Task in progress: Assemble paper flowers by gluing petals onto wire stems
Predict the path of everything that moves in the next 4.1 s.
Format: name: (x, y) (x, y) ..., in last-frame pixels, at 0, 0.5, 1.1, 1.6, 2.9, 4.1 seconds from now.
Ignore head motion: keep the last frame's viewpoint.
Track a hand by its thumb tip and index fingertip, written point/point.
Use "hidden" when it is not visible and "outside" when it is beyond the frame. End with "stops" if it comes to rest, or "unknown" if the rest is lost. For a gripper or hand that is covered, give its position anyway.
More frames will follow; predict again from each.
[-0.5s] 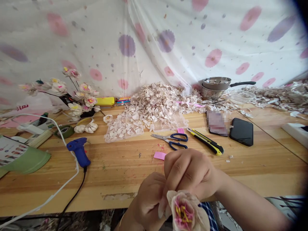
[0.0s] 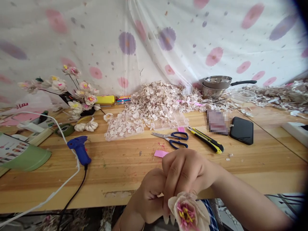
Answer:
paper flower on wire stem: (188, 214) (174, 169) (172, 157) (165, 186) (120, 151) (138, 155)
right hand: (198, 217)/(189, 206) (177, 178)/(173, 179) (172, 171)/(169, 170) (175, 209)/(157, 192) (134, 161)/(126, 146) (118, 127)/(114, 129)

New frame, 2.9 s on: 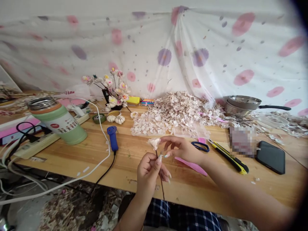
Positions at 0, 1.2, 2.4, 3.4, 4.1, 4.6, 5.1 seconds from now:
paper flower on wire stem: (155, 144) (165, 153) stops
left hand: (162, 157)/(160, 162) (162, 162)/(164, 170) stops
right hand: (165, 156)/(158, 142) (143, 125)/(139, 126) (153, 119)/(152, 118) (151, 119)/(151, 119) (150, 122)/(147, 120) (148, 127)/(144, 129) (147, 130)/(145, 130)

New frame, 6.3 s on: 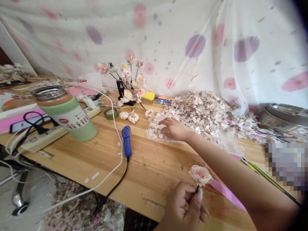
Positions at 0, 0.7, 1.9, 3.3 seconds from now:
paper flower on wire stem: (200, 176) (189, 169) (158, 159) (235, 175)
left hand: (199, 192)/(197, 199) (193, 186)/(190, 191) (170, 176)/(165, 178) (234, 192)/(221, 196)
right hand: (164, 133)/(163, 135) (180, 125)/(177, 125) (177, 122)/(176, 122) (269, 189)/(250, 190)

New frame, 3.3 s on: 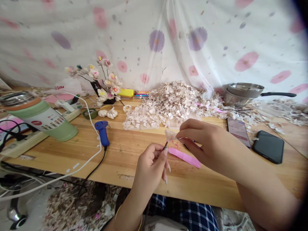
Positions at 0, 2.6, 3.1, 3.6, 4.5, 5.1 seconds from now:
paper flower on wire stem: (170, 136) (157, 178) (159, 204) (158, 155) (143, 134) (129, 139)
small white petal: hidden hidden hidden hidden (154, 137) (150, 148)
right hand: (182, 137)/(177, 143) (158, 194)/(154, 164) (163, 207)/(148, 186) (157, 166)/(155, 152) (156, 136)/(158, 138) (156, 142)/(156, 142)

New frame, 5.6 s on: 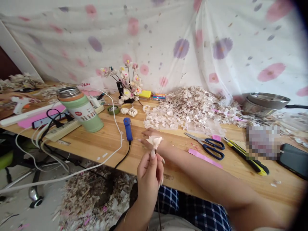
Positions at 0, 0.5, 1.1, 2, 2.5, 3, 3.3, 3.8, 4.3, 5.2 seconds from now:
paper flower on wire stem: (154, 142) (153, 143) (168, 142) (173, 143) (173, 143) (174, 143) (174, 143) (174, 143) (175, 144) (168, 140)
blue hot glue gun: (128, 128) (132, 123) (202, 168) (190, 170) (190, 170) (191, 170) (192, 170) (193, 169) (194, 169) (207, 149)
left hand: (156, 151)/(161, 161) (152, 152)/(156, 166) (169, 145)/(169, 157) (173, 147)/(172, 159) (174, 147)/(172, 160) (173, 148)/(171, 160) (173, 148)/(172, 160) (174, 148)/(172, 160) (174, 148)/(173, 161) (166, 146)/(165, 156)
right hand: (137, 138)/(139, 138) (129, 129)/(132, 131) (191, 168)/(189, 167) (180, 173)/(187, 180) (180, 174)/(188, 180) (180, 173)/(188, 180) (181, 172)/(188, 179) (182, 171)/(189, 178) (182, 170)/(189, 178) (198, 153)/(191, 153)

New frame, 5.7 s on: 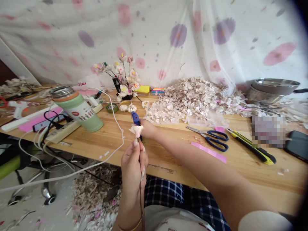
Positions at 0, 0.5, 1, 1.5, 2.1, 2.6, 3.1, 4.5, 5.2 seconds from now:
paper flower on wire stem: (137, 132) (142, 131) (158, 132) (161, 131) (163, 132) (164, 132) (165, 132) (173, 133) (176, 135)
small white petal: (175, 142) (175, 142) (175, 142) (176, 139) (178, 144) (178, 144) (178, 145) (182, 135) (179, 135)
left hand: (139, 139)/(145, 149) (144, 136)/(148, 146) (160, 135)/(162, 145) (164, 134)/(164, 144) (166, 135)/(166, 145) (167, 135)/(167, 145) (167, 135)/(167, 145) (174, 136)/(174, 146) (178, 138)/(177, 149)
right hand: (132, 126)/(137, 129) (143, 121)/(144, 122) (175, 143)/(172, 141) (178, 140)/(175, 138) (177, 136)/(177, 135) (177, 146)/(175, 139) (177, 145)/(175, 141) (182, 135)/(181, 130) (180, 135)/(184, 133)

